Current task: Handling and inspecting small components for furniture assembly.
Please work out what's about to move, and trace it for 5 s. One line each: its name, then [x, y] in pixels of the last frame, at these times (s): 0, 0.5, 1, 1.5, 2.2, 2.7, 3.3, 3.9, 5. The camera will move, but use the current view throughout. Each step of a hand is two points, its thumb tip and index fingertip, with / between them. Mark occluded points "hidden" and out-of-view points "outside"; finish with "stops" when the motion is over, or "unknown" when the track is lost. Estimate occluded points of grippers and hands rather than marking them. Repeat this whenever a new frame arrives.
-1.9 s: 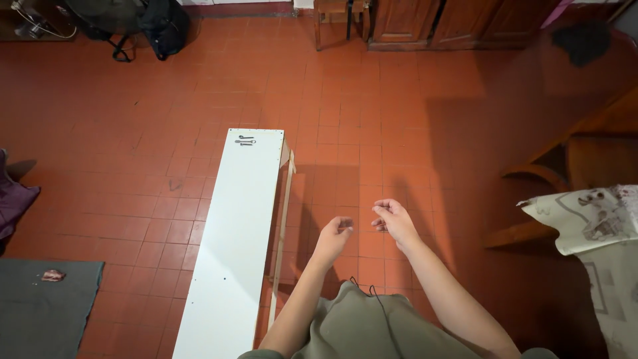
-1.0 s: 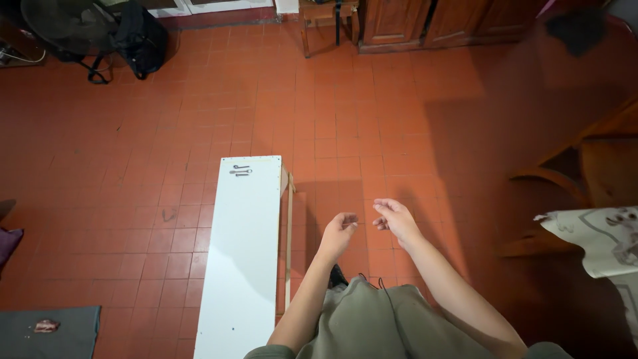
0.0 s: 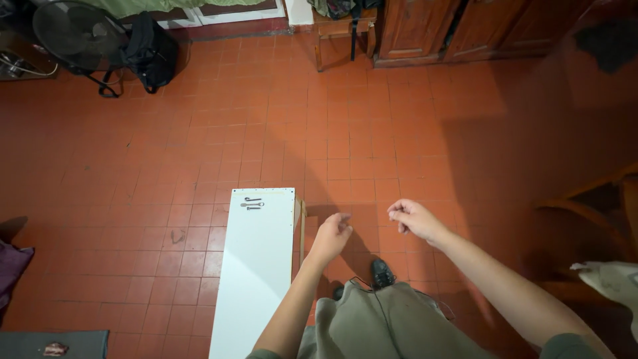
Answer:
small dark metal bolt: [253, 208] [253, 208] [253, 208] [253, 208] [253, 208] [253, 208] [253, 208] [253, 208] [222, 236]
left hand: [350, 228]/[347, 216] [347, 191]/[343, 182] [347, 187]/[341, 177] [314, 206]/[306, 198] [246, 233]/[240, 229] [227, 244]/[220, 242] [215, 240]/[213, 240] [230, 271]/[226, 272] [245, 274]/[234, 279]
right hand: [393, 214]/[391, 214] [400, 165]/[397, 168] [375, 167]/[372, 170] [338, 164]/[336, 166] [267, 195]/[267, 196] [241, 198]/[241, 198] [230, 203]/[231, 203] [231, 231]/[235, 230] [230, 236]/[233, 233]

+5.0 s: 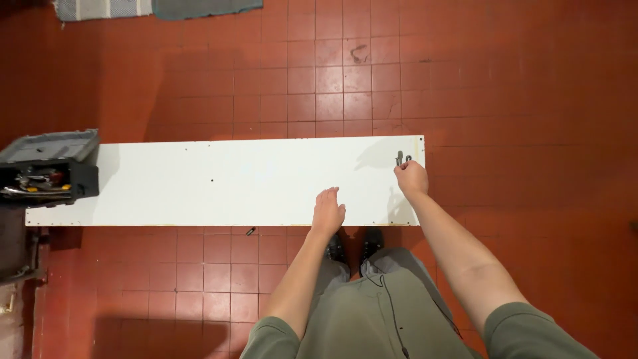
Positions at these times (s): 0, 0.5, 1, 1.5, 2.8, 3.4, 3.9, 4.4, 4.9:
small dark metal bolt: [397, 164] [404, 178] [390, 204] [385, 218] [350, 243] [302, 285] [260, 341] outside outside
left hand: [342, 206]/[336, 188] [359, 215]/[352, 190] [380, 234]/[368, 201] [397, 255]/[380, 213] [330, 262]/[337, 251] [288, 310]/[291, 300] outside outside outside
right hand: [397, 168]/[401, 171] [404, 181]/[407, 184] [394, 211]/[394, 213] [391, 229]/[388, 233] [364, 255]/[357, 241] [315, 297]/[306, 288] [269, 351]/[259, 342] outside outside

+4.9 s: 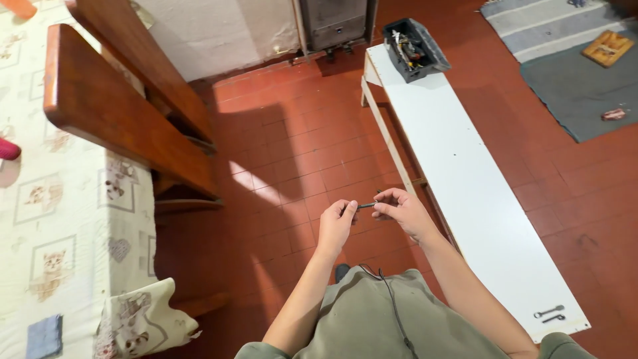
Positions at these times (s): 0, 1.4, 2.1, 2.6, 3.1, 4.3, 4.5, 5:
small dark metal bolt: [366, 205] [328, 108] [323, 80] [280, 59] [259, 49] outside outside outside
left hand: [354, 202]/[357, 212] [323, 112]/[320, 113] [328, 83]/[323, 75] [279, 54]/[276, 52] [252, 43]/[250, 42] outside outside outside
right hand: [379, 205]/[377, 200] [334, 107]/[332, 103] [327, 79]/[326, 79] [288, 63]/[289, 59] [269, 54]/[266, 57] [306, 6]/[303, 10] outside outside

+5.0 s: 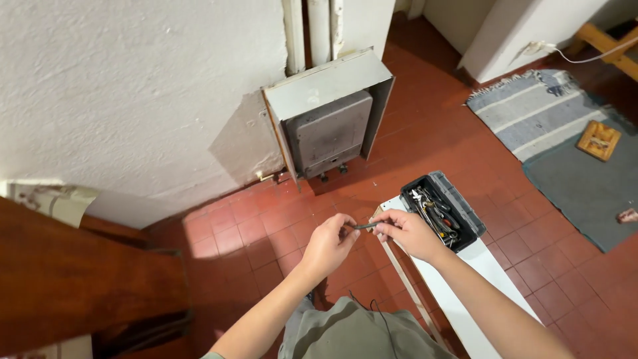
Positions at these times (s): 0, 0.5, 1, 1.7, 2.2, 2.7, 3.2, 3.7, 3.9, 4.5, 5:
small dark metal bolt: [365, 226] [351, 176] [348, 186] [413, 247] [449, 259] [471, 257] [468, 240] [464, 242] [464, 241] hidden hidden
left hand: [358, 233]/[350, 225] [341, 174]/[337, 171] [339, 179]/[337, 183] [388, 230]/[388, 229] [435, 226]/[433, 226] [442, 212]/[439, 212] [431, 202]/[429, 200] [422, 207]/[429, 202] [418, 210]/[425, 204] [416, 212]/[423, 206] [424, 209]/[430, 202]
right hand: [379, 228]/[372, 224] [362, 180]/[359, 177] [347, 190]/[345, 186] [410, 245]/[404, 243] [445, 259]/[440, 254] [463, 256]/[461, 255] [461, 241]/[465, 243] [466, 242]/[468, 243] [467, 240]/[467, 241] [462, 245]/[464, 241] [466, 231]/[469, 231]

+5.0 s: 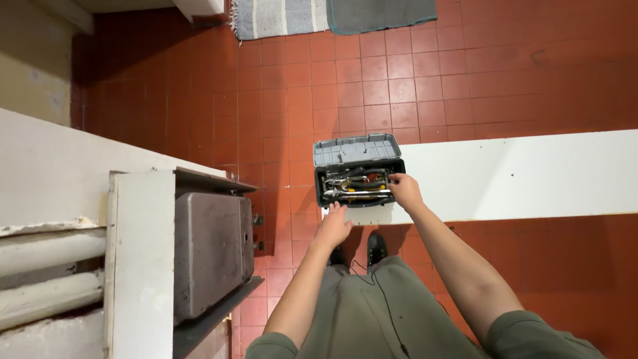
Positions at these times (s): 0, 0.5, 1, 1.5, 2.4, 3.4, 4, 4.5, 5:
left hand: [352, 222]/[344, 206] [348, 226]/[339, 204] [344, 216]/[339, 198] [354, 210]/[356, 193] [522, 300]/[533, 283] outside outside outside outside
right hand: [390, 185]/[390, 178] [380, 200]/[380, 190] [399, 193]/[396, 186] [426, 214]/[426, 206] [532, 304]/[529, 295] outside outside outside outside

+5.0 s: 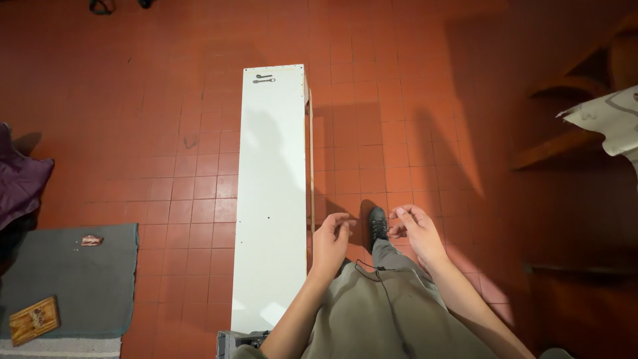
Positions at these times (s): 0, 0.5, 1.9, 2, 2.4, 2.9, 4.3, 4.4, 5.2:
left hand: [345, 224]/[347, 217] [360, 139]/[363, 136] [371, 28]/[371, 28] [370, 23]/[369, 23] [360, 7]/[363, 11] outside outside outside [266, 19]/[265, 19]
right hand: [402, 211]/[396, 215] [424, 125]/[417, 132] [405, 29]/[400, 34] [403, 21]/[398, 27] [401, 7]/[397, 13] outside outside outside [275, 1]/[274, 7]

